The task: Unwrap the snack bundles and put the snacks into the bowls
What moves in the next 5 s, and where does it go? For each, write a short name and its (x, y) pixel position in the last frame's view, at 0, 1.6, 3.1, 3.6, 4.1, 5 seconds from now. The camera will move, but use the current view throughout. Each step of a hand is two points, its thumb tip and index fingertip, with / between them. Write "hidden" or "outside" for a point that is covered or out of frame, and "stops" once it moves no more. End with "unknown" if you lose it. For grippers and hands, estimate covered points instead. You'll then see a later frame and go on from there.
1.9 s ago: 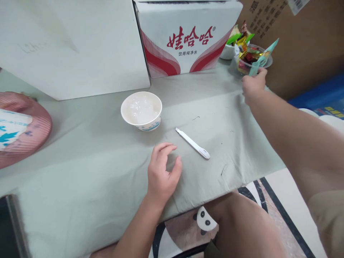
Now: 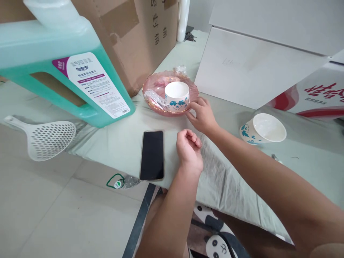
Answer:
leaf-print paper bowl holding clear wrap: (263, 130) (263, 130) (263, 130) (272, 135) outside outside
pink gold-rimmed bowl: (170, 95) (164, 100) stops
plastic-wrapped bunch of red, green and tan snacks: (175, 75) (170, 69) (163, 83) stops
left hand: (188, 132)/(190, 136) (187, 134)/(188, 138) (197, 131)/(204, 137) (243, 133)/(249, 142) (269, 139)/(268, 147) (278, 140)/(274, 148)
right hand: (187, 111)/(183, 110) (173, 78)/(178, 73) (279, 142)/(280, 134) (289, 157)/(282, 154) outside outside

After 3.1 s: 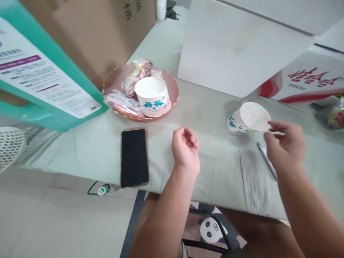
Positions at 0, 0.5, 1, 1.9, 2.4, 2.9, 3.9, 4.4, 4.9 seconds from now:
leaf-print paper bowl holding clear wrap: (249, 119) (257, 125) outside outside (343, 125) hidden hidden outside outside
empty leaf-print paper bowl: (152, 96) (152, 96) (152, 96) (152, 96) (152, 96) (152, 96) (150, 95) (209, 84) (257, 152)
left hand: (182, 128)/(189, 134) (230, 127)/(236, 136) (255, 130)/(254, 138) (263, 131)/(259, 139) (270, 130)/(264, 139) (265, 130)/(262, 140) (161, 125)/(173, 133) (169, 123)/(180, 134) (256, 147)/(248, 148)
right hand: (264, 132)/(265, 123) (272, 146)/(266, 144) outside outside outside unknown

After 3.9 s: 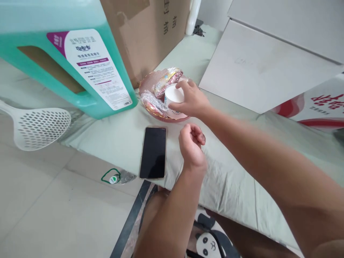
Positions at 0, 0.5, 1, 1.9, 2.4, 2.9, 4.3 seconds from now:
empty leaf-print paper bowl: (175, 98) (235, 96) (279, 169) (268, 157) (265, 164) stops
white utility knife: (282, 176) (282, 176) (282, 176) (281, 171) (270, 170) hidden (228, 68)
flat plastic-wrapped bundle of pink and dark snacks: (154, 105) (154, 105) (154, 105) (154, 105) (154, 105) (154, 105) (199, 90)
left hand: (187, 125)/(198, 134) (196, 124)/(204, 136) (275, 162)/(266, 162) (272, 151)/(258, 150) (262, 150)/(257, 153) (256, 140)/(248, 146) (162, 129)/(164, 140)
right hand: (170, 106)/(174, 89) (251, 93)/(241, 90) (304, 170)/(270, 160) (301, 181)/(295, 175) (284, 179)/(281, 169) unknown

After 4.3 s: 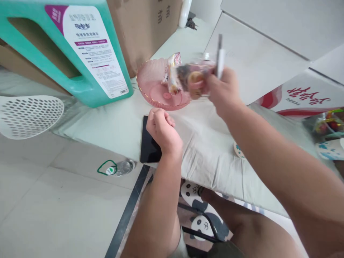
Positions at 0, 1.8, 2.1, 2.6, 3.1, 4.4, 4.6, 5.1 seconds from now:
pink gold-rimmed bowl: (163, 85) (163, 85) (163, 85) (163, 85) (167, 86) (314, 133) (313, 144) (289, 141)
white utility knife: (220, 59) (166, 83) (177, 69) (213, 90) (308, 114) outside outside outside
flat plastic-wrapped bundle of pink and dark snacks: (195, 79) (213, 111) stops
plastic-wrapped bunch of red, green and tan snacks: (173, 73) (160, 89) (166, 72) (206, 90) stops
left hand: (162, 111)/(164, 121) (168, 108)/(169, 117) (166, 107)/(169, 117) (192, 115)/(183, 103) (182, 112)/(178, 109) outside/(325, 163) (328, 172)/(313, 165) (293, 162)/(289, 159)
right hand: (205, 73)/(199, 79) (167, 97)/(170, 91) (175, 88)/(179, 85) (211, 102)/(213, 98) (274, 120)/(273, 118) (332, 175)/(327, 176) outside/(340, 184) (325, 172)/(324, 173)

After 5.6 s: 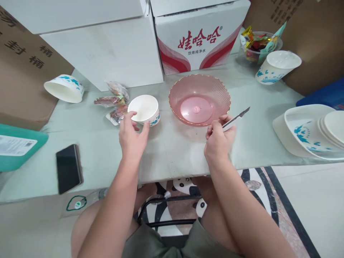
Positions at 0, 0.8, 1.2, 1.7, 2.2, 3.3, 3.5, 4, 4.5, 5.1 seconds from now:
empty leaf-print paper bowl: (144, 111) (155, 99) stops
white utility knife: (233, 121) (183, 119) (165, 124) (153, 132) (158, 141) (137, 167) (136, 170) (137, 172) (171, 139) (162, 148)
flat plastic-wrapped bundle of pink and dark snacks: (116, 115) (126, 115) (126, 114) (136, 140) (140, 145) (135, 146) (131, 145) (128, 140) (134, 143) (141, 148)
left hand: (147, 124)/(138, 115) (131, 126)/(125, 116) (125, 122)/(126, 110) (117, 140)/(127, 138) (133, 149)/(131, 139) (129, 148)/(128, 146) (123, 148)/(122, 146) (109, 145)/(114, 143) (121, 147)/(125, 140) (131, 148)/(135, 140)
right hand: (212, 123)/(219, 122) (173, 122)/(176, 120) (159, 129)/(160, 125) (144, 136)/(150, 128) (157, 143)/(158, 138) (137, 161)/(140, 166) (134, 166)/(139, 171) (137, 174)/(140, 179) (175, 143)/(175, 138) (155, 161)/(148, 160)

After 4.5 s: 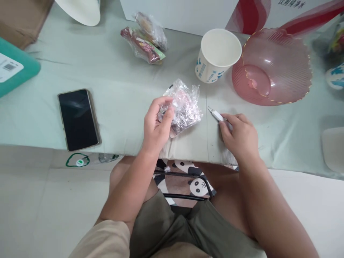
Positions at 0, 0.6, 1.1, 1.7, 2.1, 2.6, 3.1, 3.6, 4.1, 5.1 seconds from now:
white utility knife: (218, 117) (237, 124) stops
flat plastic-wrapped bundle of pink and dark snacks: (182, 108) (187, 117) (186, 125) (194, 132) (193, 126) (187, 122) (192, 121) (186, 120) (190, 120) (204, 123)
left hand: (174, 108)/(172, 100) (181, 113)/(183, 105) (180, 109)/(177, 100) (189, 117)/(189, 105) (187, 114)/(183, 101) (182, 111)/(177, 98) (193, 130)/(190, 124) (172, 105)/(167, 111) (177, 106)/(169, 115) (167, 107)/(170, 113)
right hand: (223, 122)/(220, 117) (209, 137)/(199, 133) (206, 139)/(205, 135) (223, 97)/(218, 104) (193, 125)/(200, 113) (220, 120)/(223, 116) (207, 134)/(197, 133) (201, 126)/(201, 120) (189, 129)/(201, 107) (204, 120)/(211, 105)

